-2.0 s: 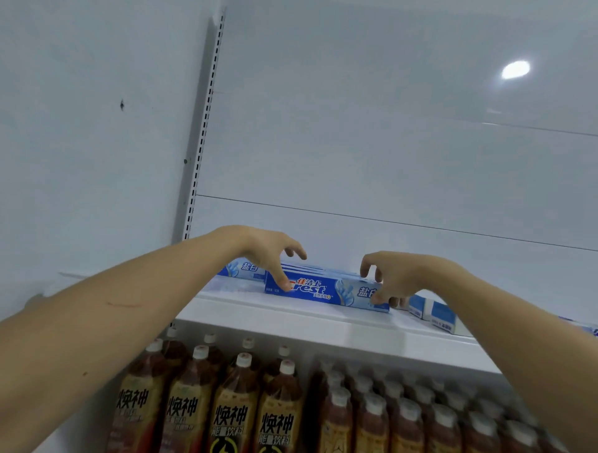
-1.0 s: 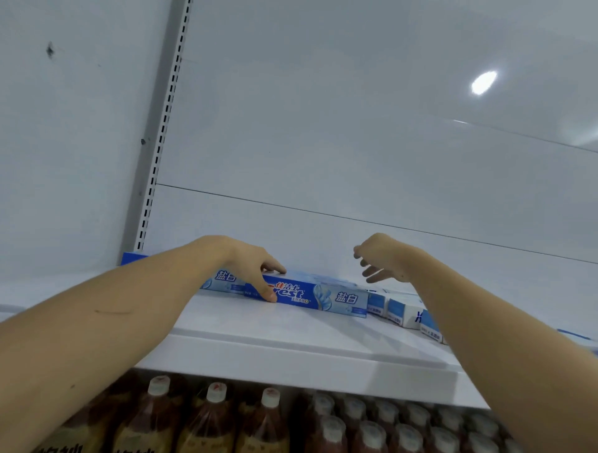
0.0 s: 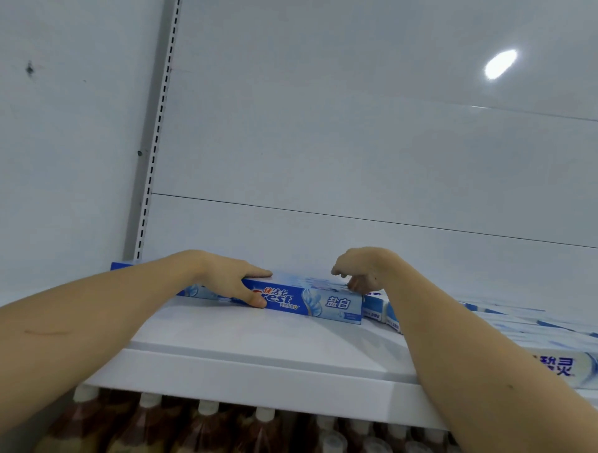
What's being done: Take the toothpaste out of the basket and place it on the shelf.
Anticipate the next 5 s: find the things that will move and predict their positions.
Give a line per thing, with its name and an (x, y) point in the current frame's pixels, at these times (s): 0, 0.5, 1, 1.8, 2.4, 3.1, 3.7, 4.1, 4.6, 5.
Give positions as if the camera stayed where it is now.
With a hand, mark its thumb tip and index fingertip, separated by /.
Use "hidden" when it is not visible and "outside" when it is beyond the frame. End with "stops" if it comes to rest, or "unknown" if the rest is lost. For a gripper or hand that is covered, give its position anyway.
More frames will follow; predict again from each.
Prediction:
blue Crest toothpaste boxes: (299, 300) (296, 298) (299, 297) (285, 294) stops
white Lengsuanling toothpaste boxes: (391, 316) (391, 316) (391, 316) (391, 316) (391, 316) (391, 316) (391, 316) (391, 316) (391, 316) (468, 335)
left hand: (268, 302)/(271, 271) (277, 297)/(273, 270) (280, 301)/(270, 280) (240, 260)/(217, 287) (162, 247)/(134, 259) (169, 248)/(146, 265) (168, 236)/(146, 240) (286, 212)/(279, 213) (563, 338)/(502, 322) (567, 374)/(504, 321)
right hand: (337, 272)/(343, 275) (335, 263)/(336, 273) (345, 267)/(347, 282) (322, 263)/(336, 278) (327, 274)/(333, 286) (329, 271)/(339, 281) (332, 262)/(345, 272) (383, 236)/(381, 244) (596, 316)/(558, 317) outside/(566, 334)

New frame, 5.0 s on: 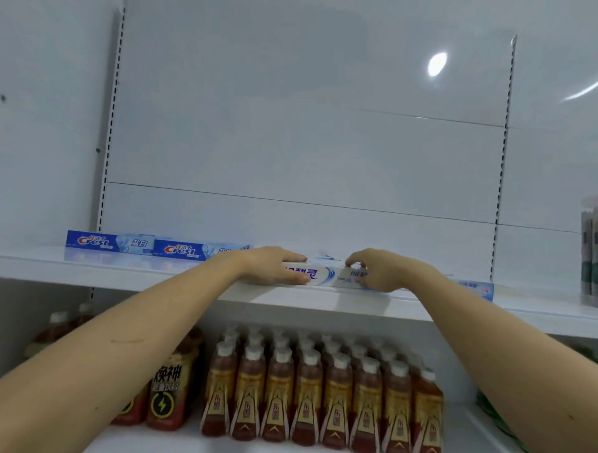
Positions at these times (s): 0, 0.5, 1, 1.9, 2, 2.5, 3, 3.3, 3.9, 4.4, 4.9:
white Lengsuanling toothpaste boxes: (323, 276) (305, 268) (306, 272) (300, 272) (300, 273) (297, 272) (298, 267) stops
left hand: (310, 277)/(307, 256) (282, 271)/(288, 254) (283, 272)/(290, 251) (273, 269)/(284, 249) (273, 269)/(284, 250) (273, 271)/(284, 251) (283, 254)/(283, 243) (255, 224)/(238, 235) (253, 238)/(239, 242) (263, 226)/(256, 240) (235, 241)/(240, 245)
right hand: (359, 275)/(347, 264) (330, 268)/(319, 259) (332, 247)/(335, 261) (339, 255)/(335, 259) (335, 257)/(334, 259) (335, 253)/(336, 259) (318, 237)/(325, 251) (302, 230)/(315, 238) (299, 241)/(315, 250) (304, 226)/(315, 227) (323, 251)/(326, 260)

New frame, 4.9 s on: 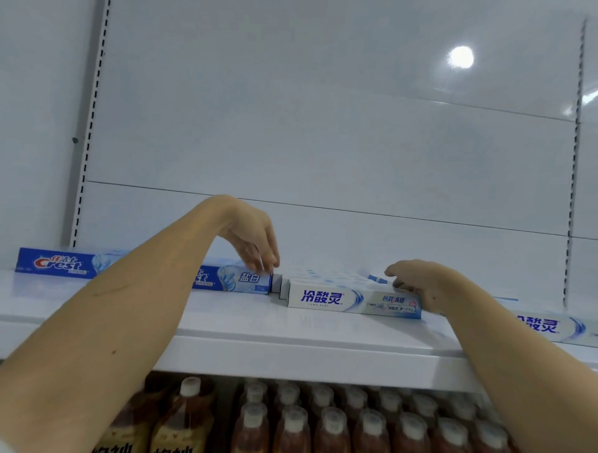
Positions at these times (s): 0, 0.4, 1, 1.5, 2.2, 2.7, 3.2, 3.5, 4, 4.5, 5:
white Lengsuanling toothpaste boxes: (354, 299) (337, 296) (302, 291) stops
white Lengsuanling toothpaste boxes: (566, 328) (566, 328) (566, 328) (566, 328) (502, 312) (496, 312) (454, 308) (456, 309) (439, 310) (437, 310) (443, 308)
left hand: (269, 265)/(274, 269) (255, 273)/(272, 283) (286, 233)/(286, 239) (537, 288)/(488, 268) (484, 320)/(453, 289) (426, 265)/(359, 268) (409, 265)/(362, 280) (404, 270)/(358, 279) (397, 265)/(358, 278) (395, 266)/(357, 273) (418, 250)/(378, 256)
right hand: (386, 276)/(389, 289) (372, 269)/(379, 284) (383, 249)/(382, 258) (553, 248)/(538, 255) (529, 329)/(506, 298) (509, 289)/(493, 301) (475, 273)/(470, 285) (478, 274)/(475, 286) (467, 254)/(461, 257) (430, 258)/(437, 272) (417, 267)/(414, 262)

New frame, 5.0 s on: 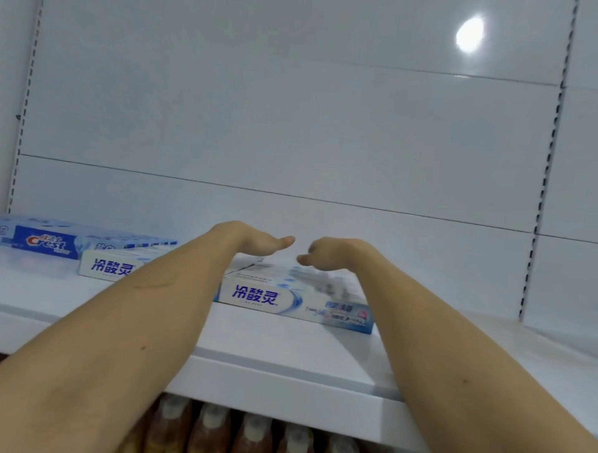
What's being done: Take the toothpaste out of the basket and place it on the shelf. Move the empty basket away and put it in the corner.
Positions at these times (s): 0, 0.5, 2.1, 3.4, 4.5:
left hand: (301, 233)/(277, 240) (268, 224)/(251, 228) unknown
right hand: (299, 253)/(315, 249) (291, 211)/(303, 208) unknown

